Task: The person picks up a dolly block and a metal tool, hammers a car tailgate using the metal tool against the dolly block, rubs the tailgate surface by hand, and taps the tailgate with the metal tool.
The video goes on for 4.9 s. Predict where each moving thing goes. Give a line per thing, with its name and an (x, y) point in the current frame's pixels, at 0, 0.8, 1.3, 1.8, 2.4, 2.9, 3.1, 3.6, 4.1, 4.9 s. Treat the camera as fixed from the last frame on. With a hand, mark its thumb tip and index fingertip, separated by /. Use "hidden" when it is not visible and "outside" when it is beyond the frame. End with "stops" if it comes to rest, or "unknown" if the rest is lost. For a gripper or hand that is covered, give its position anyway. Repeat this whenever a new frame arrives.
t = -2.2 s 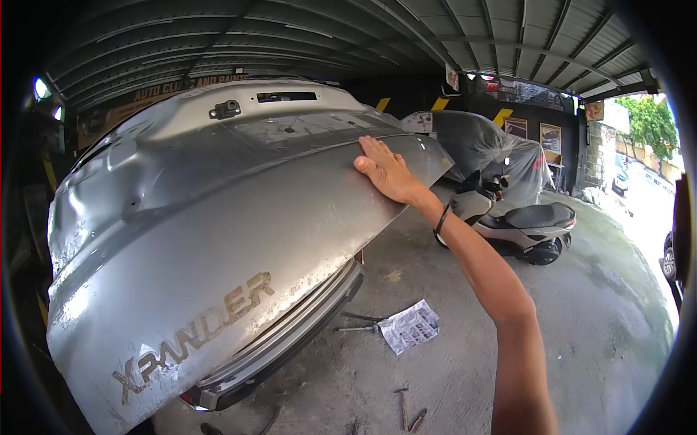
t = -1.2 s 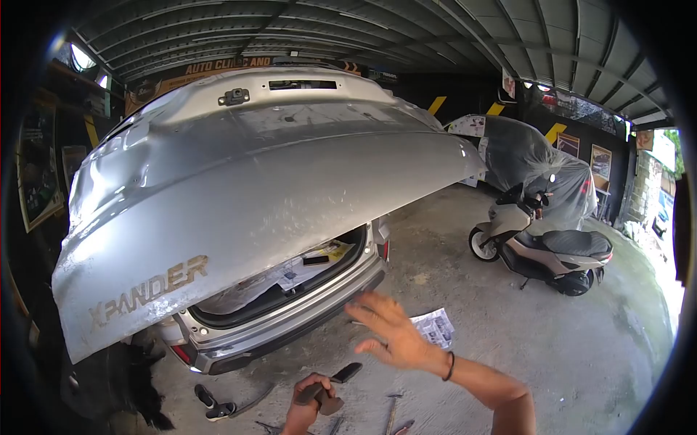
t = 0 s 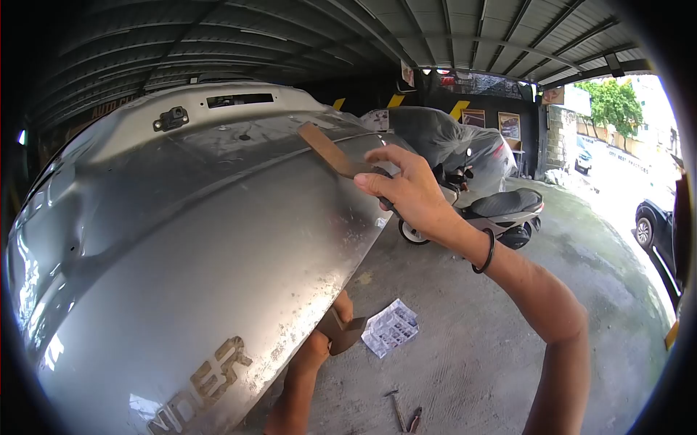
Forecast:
flat bent metal body spoon: (344, 164) (347, 164) (344, 137) (348, 138) (341, 137) (334, 142) (322, 159) (328, 166) (323, 163) (318, 163)
left hand: (333, 325)/(340, 319) (341, 328)/(341, 322) (334, 339)/(338, 332) (336, 338)/(341, 330) (340, 338)/(345, 330) (344, 333)/(349, 330) (343, 337)/(348, 333) (342, 338)/(348, 332) (343, 336)/(348, 334) (343, 340)/(347, 341)
right hand: (361, 177)/(367, 181) (365, 175)/(364, 169) (362, 152)/(365, 147) (365, 154)/(369, 152) (357, 165)/(360, 157) (352, 166)/(356, 158) (354, 171)/(355, 159) (363, 171)/(365, 160) (351, 175)/(353, 160) (348, 175)/(347, 161)

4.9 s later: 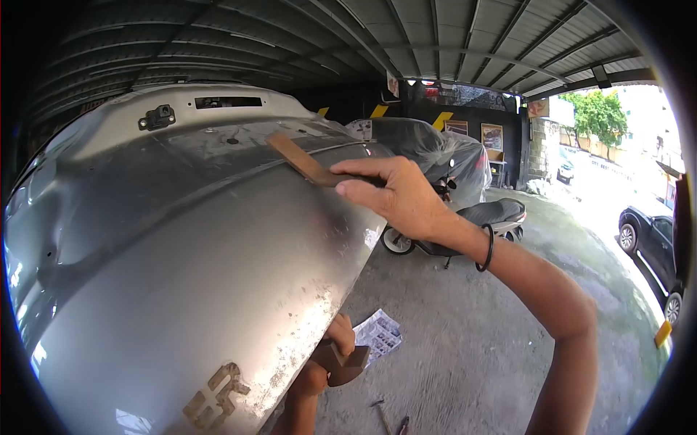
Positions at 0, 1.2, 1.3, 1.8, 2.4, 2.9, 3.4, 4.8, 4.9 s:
flat bent metal body spoon: (313, 171) (331, 160) (320, 166) (285, 158) (305, 144) (304, 152) (291, 146) (272, 180) (291, 154)
metal dolly block: (341, 362) (334, 377) (335, 377) (326, 383) (321, 399) (317, 402) (314, 406) (320, 418) (319, 421)
left hand: (340, 358)/(344, 358) (333, 369)/(336, 368) (333, 373)/(336, 371) (320, 368)/(317, 372) (319, 387)/(318, 390) (317, 398)/(317, 399) (322, 397)/(318, 401) (321, 402)/(318, 365) (323, 405)/(305, 343)
right hand: (346, 185)/(343, 170) (356, 170)/(360, 156) (353, 181)/(353, 170) (313, 184)/(319, 169) (331, 177)/(338, 170) (327, 175)/(335, 167) (314, 172)/(322, 162) (310, 204)/(308, 181) (320, 181)/(323, 168)

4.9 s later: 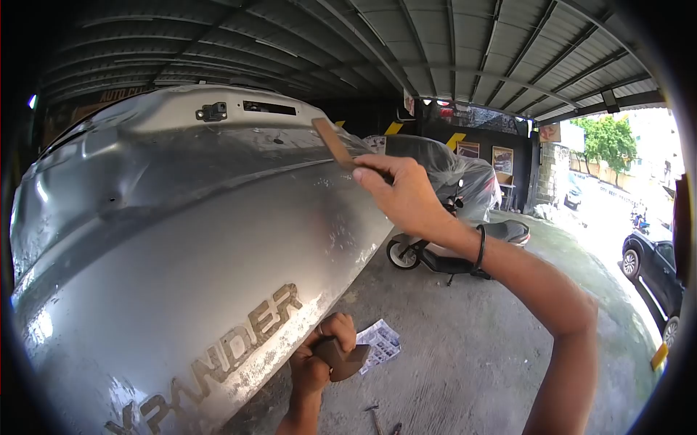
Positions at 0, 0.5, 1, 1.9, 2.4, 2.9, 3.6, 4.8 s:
flat bent metal body spoon: (341, 154) (324, 175) (318, 176) (343, 166) (346, 154) (339, 152) (326, 169) (337, 173)
metal dolly block: (343, 359) (348, 361) (354, 363) (372, 372) (392, 400) (386, 418) outside outside
left hand: (347, 346)/(340, 290) (347, 348)/(327, 285) (353, 355)/(320, 281) (368, 352)/(319, 298) (379, 378)/(344, 341) (379, 392)/(354, 357) (291, 428)/(282, 396) outside
right hand: (362, 174)/(361, 167) (359, 178)/(355, 173) (347, 195)/(341, 181) (364, 183)/(356, 181) (364, 185)/(352, 177) (361, 183)/(354, 181) (352, 186)/(348, 175) (360, 183)/(362, 178)

